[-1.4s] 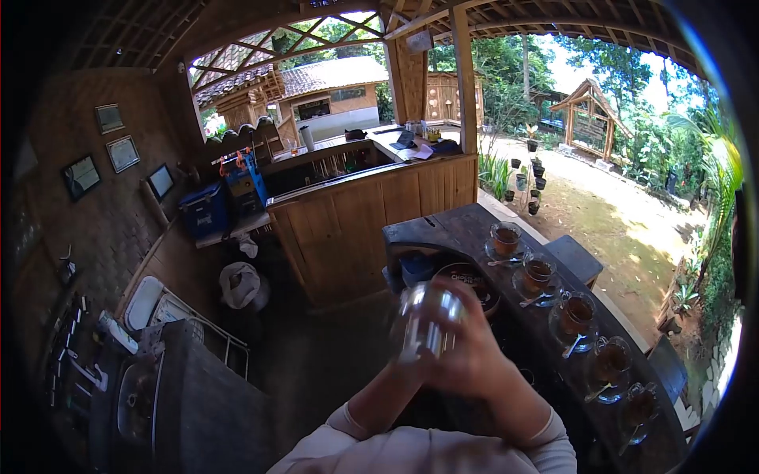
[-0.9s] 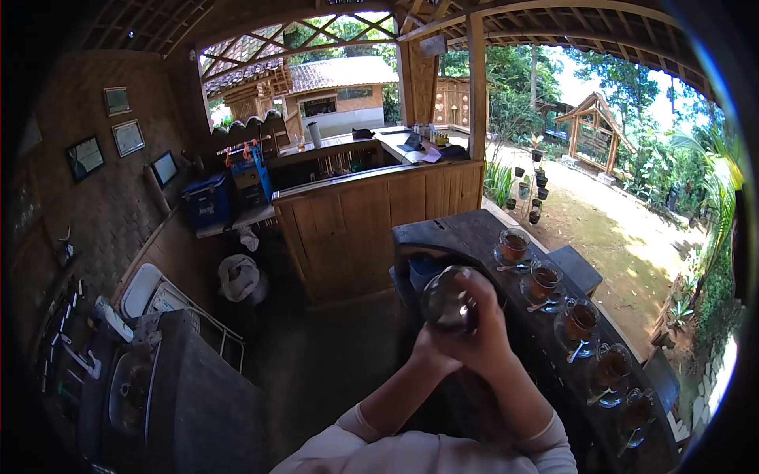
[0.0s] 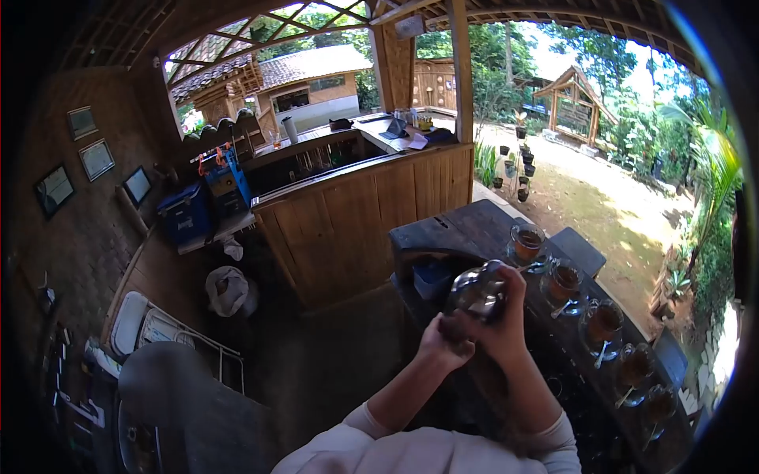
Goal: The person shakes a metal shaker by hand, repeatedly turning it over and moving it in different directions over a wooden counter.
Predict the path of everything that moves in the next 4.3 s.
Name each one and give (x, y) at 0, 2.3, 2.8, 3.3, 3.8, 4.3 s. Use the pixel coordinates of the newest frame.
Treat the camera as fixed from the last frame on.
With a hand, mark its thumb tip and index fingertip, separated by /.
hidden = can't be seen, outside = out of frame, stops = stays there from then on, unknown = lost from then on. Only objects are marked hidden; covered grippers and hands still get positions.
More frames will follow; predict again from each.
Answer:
stainless steel cocktail shaker: (474, 297) hidden hidden (657, 372) (530, 385) (510, 394)

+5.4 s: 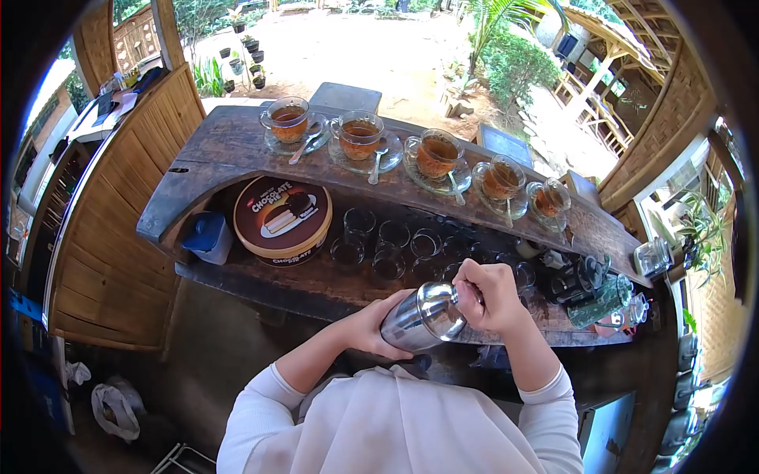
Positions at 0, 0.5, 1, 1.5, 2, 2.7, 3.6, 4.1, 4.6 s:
stainless steel cocktail shaker: (427, 315) (446, 284) (390, 226) (297, 465) (516, 264) (671, 272) (721, 283) (705, 338) (718, 272)
left hand: (409, 358)/(424, 293) (430, 324)/(420, 242) (415, 216)/(393, 152) (428, 300)/(248, 209) (519, 297)/(485, 227) (644, 225)/(670, 189) (692, 280)/(714, 248) (708, 294)/(730, 287) (696, 281)/(714, 247)
right hand: (457, 287)/(464, 288) (441, 327)/(479, 238) (381, 358)/(335, 343) unknown

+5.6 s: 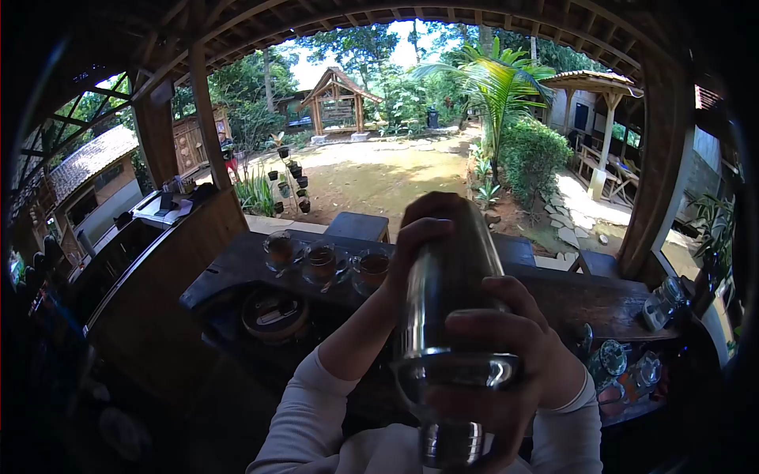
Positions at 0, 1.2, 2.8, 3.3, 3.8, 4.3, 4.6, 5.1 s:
stainless steel cocktail shaker: (453, 326) (278, 355) (522, 337) (680, 327) (714, 355) (702, 390) (702, 293) (704, 341)
left hand: (473, 268)/(451, 208) (320, 314)/(267, 277) (523, 307)/(526, 256) (644, 340)/(667, 276) (684, 355)/(705, 296) (694, 345)/(719, 301) (673, 325)/(681, 265) (665, 274)/(664, 246)
right hand: (451, 359)/(452, 333) (291, 410)/(261, 397) (508, 359)/(531, 346) (666, 346)/(712, 340) unknown

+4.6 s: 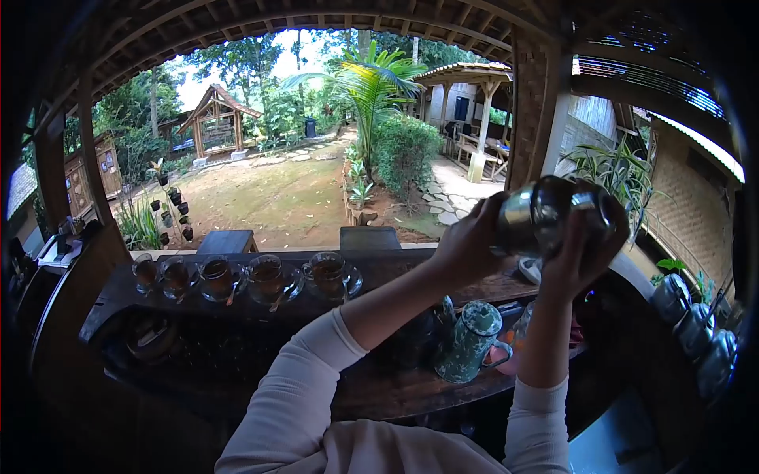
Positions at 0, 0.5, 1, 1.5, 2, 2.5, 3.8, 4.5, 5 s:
stainless steel cocktail shaker: (546, 218) (549, 267) (493, 329) (208, 320) (132, 304) (133, 297) (133, 341) (140, 305) (156, 310)
left hand: (519, 264)/(510, 198) (464, 206)/(467, 180) (395, 211)/(415, 174) (200, 242)/(230, 211) (140, 283)/(153, 269) (142, 313)/(157, 302) (122, 297)/(148, 285) (121, 313)/(144, 299) (154, 323)/(164, 311)
right hand: (579, 235)/(614, 216) (537, 269)/(608, 226) (470, 277)/(519, 236) (192, 368)/(167, 360) (107, 326)/(95, 305) (106, 313)/(102, 286) (130, 382)/(116, 383) (132, 332)/(125, 307) (126, 336)/(118, 314)

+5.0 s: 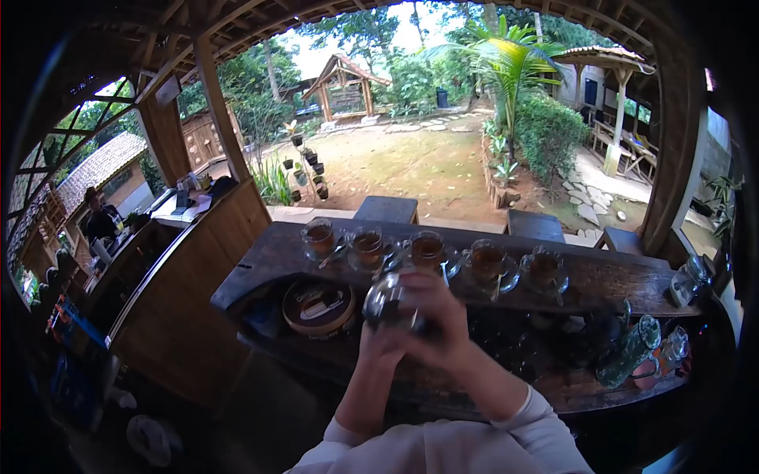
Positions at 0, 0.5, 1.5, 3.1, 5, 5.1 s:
stainless steel cocktail shaker: (397, 302) (396, 333) (525, 325) hidden (421, 277) (393, 345)
left hand: (359, 307)/(379, 295) (390, 301)/(403, 281) (466, 241)/(529, 238) (720, 276)/(728, 270) (394, 283)/(419, 272) (361, 275)/(405, 261)
right hand: (387, 348)/(384, 324) (386, 390)/(376, 382) (535, 408)/(548, 406) unknown

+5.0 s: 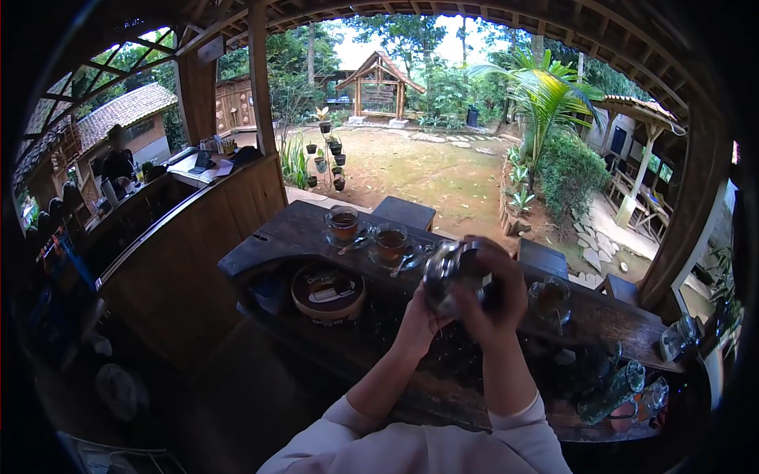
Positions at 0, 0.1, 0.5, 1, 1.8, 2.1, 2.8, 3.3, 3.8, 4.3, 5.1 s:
stainless steel cocktail shaker: (458, 278) (435, 335) (406, 326) (376, 378) (374, 342) (350, 314) (345, 319) (344, 359) (379, 361) (510, 299) (657, 302)
left hand: (424, 281)/(447, 275) (401, 266)/(444, 262) (393, 303)/(411, 287) (353, 291)/(394, 282) (277, 310)/(301, 284) (357, 353)/(325, 331) (355, 371)/(314, 336) (355, 373)/(331, 348) (403, 341)/(375, 314) (534, 329)/(512, 275) (674, 342)/(689, 278)
right hand: (450, 290)/(475, 256) (417, 387)/(427, 400) (396, 355)/(405, 336) (374, 408)/(377, 409) (430, 368)/(457, 335) (413, 293)/(391, 274) (387, 299)/(366, 279) (389, 357)/(365, 286) (435, 352)/(415, 273) (534, 325)/(521, 281) (642, 318)/(632, 288)

